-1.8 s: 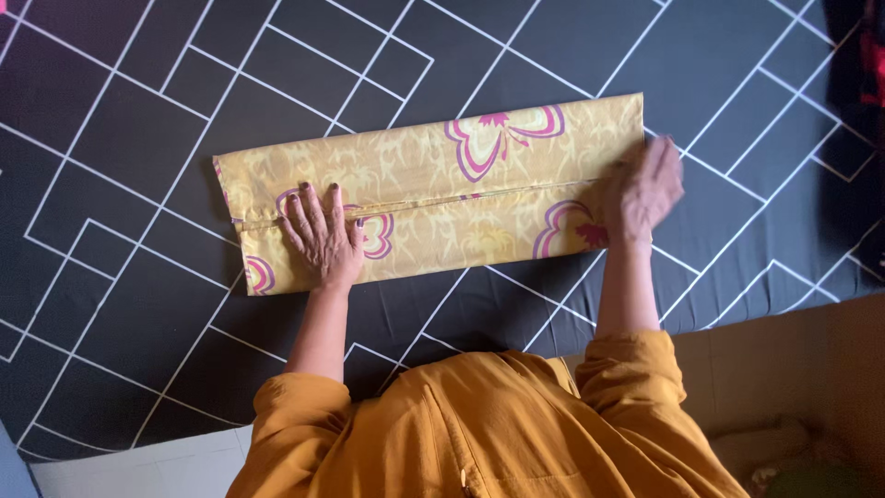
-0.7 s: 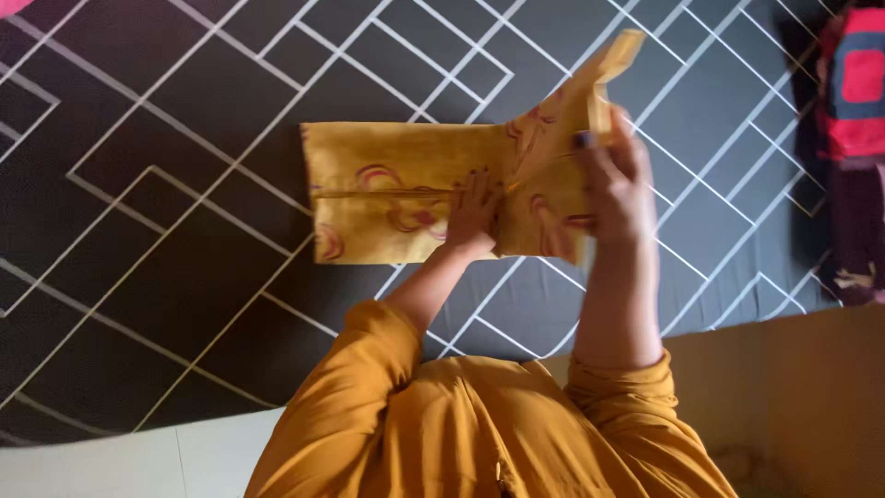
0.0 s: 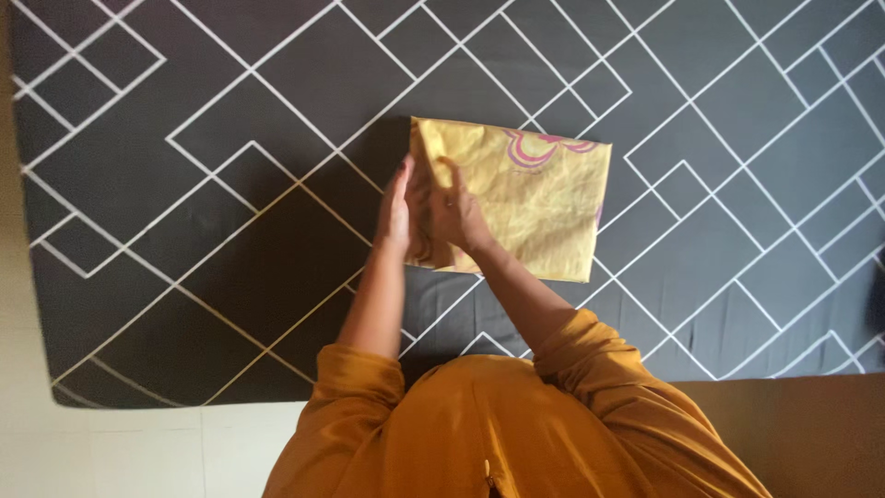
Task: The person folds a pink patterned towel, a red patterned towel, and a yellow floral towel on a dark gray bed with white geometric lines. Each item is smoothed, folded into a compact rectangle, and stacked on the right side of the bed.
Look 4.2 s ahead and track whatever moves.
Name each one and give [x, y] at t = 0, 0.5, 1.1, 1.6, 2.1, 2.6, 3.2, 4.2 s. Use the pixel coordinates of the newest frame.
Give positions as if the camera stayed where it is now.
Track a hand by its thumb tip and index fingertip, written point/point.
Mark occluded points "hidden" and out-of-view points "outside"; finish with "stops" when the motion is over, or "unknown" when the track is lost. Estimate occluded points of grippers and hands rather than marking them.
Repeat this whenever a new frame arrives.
yellow floral towel: [509, 201] [501, 203] [507, 209] [508, 214] [504, 228] [478, 194] [459, 209] [477, 218]
left hand: [403, 166]/[417, 148] [480, 178]/[481, 136] [496, 239]/[496, 199] [498, 201]/[500, 161] [500, 230]/[493, 192] [413, 221]/[436, 217] [418, 234]/[423, 233] [468, 237]/[449, 196]
right hand: [440, 197]/[443, 162] [495, 191]/[513, 147] [520, 243]/[545, 205] [589, 243]/[610, 226] [581, 248]/[587, 209] [451, 213]/[463, 160] [471, 129]/[460, 103] [466, 177]/[475, 133]

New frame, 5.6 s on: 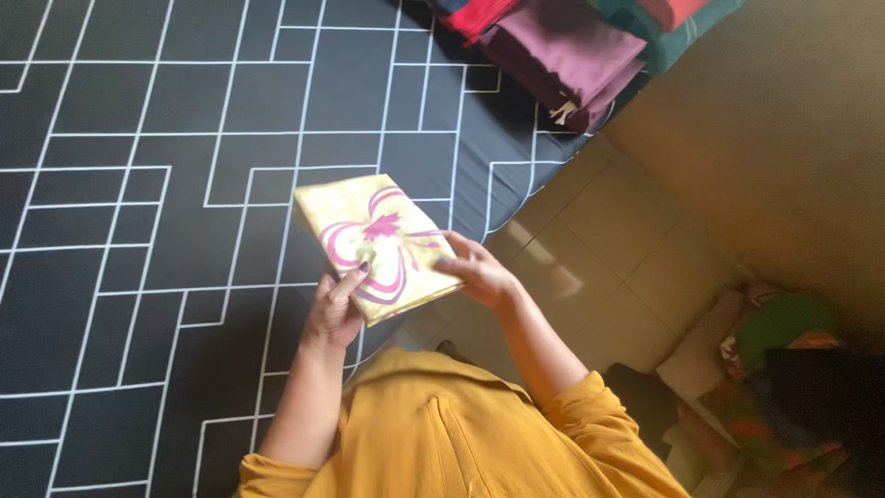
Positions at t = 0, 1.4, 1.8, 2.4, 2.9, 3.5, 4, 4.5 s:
yellow floral towel: [378, 246] outside outside outside outside outside hidden hidden
left hand: [366, 269]/[364, 240] outside outside outside [498, 8]/outside [454, 93]/[397, 74] [340, 175]/[265, 189] [64, 309]/outside
right hand: [441, 260]/[427, 238] outside outside outside outside [480, 71]/[446, 48] [404, 138]/[371, 122] [170, 211]/[119, 185]

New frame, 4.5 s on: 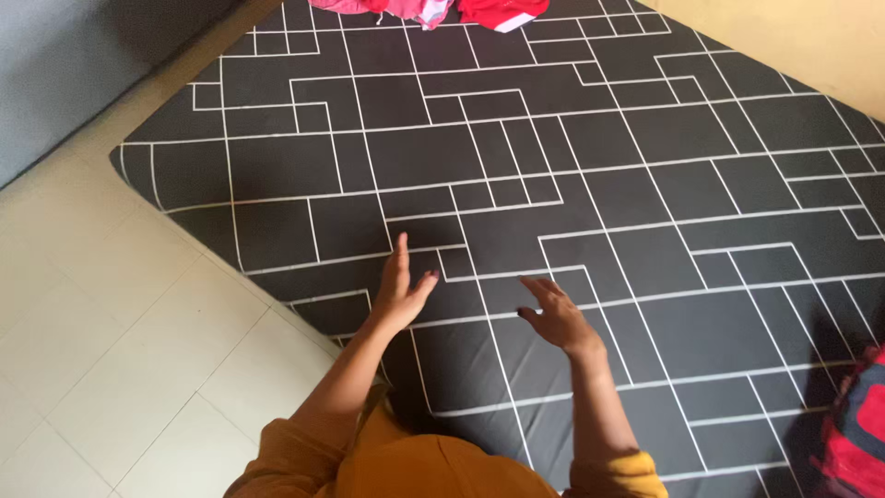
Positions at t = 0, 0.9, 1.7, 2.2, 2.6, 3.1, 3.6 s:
pink, gray and red patterned cloth: [371, 7] [371, 7] [402, 178] [439, 252] [451, 266] [500, 325] [507, 306]
left hand: [434, 273]/[401, 231] [349, 124]/[326, 100] [323, 63]/[281, 51] [381, 149]/[383, 139] [386, 157]/[398, 163] [424, 196]/[435, 178] [475, 329]/[480, 269]
right hand: [518, 308]/[525, 273] [375, 74]/[380, 25] [340, 194]/[342, 198] [427, 163]/[453, 128] [453, 218]/[449, 211] [548, 278]/[553, 269] [541, 326]/[578, 294]

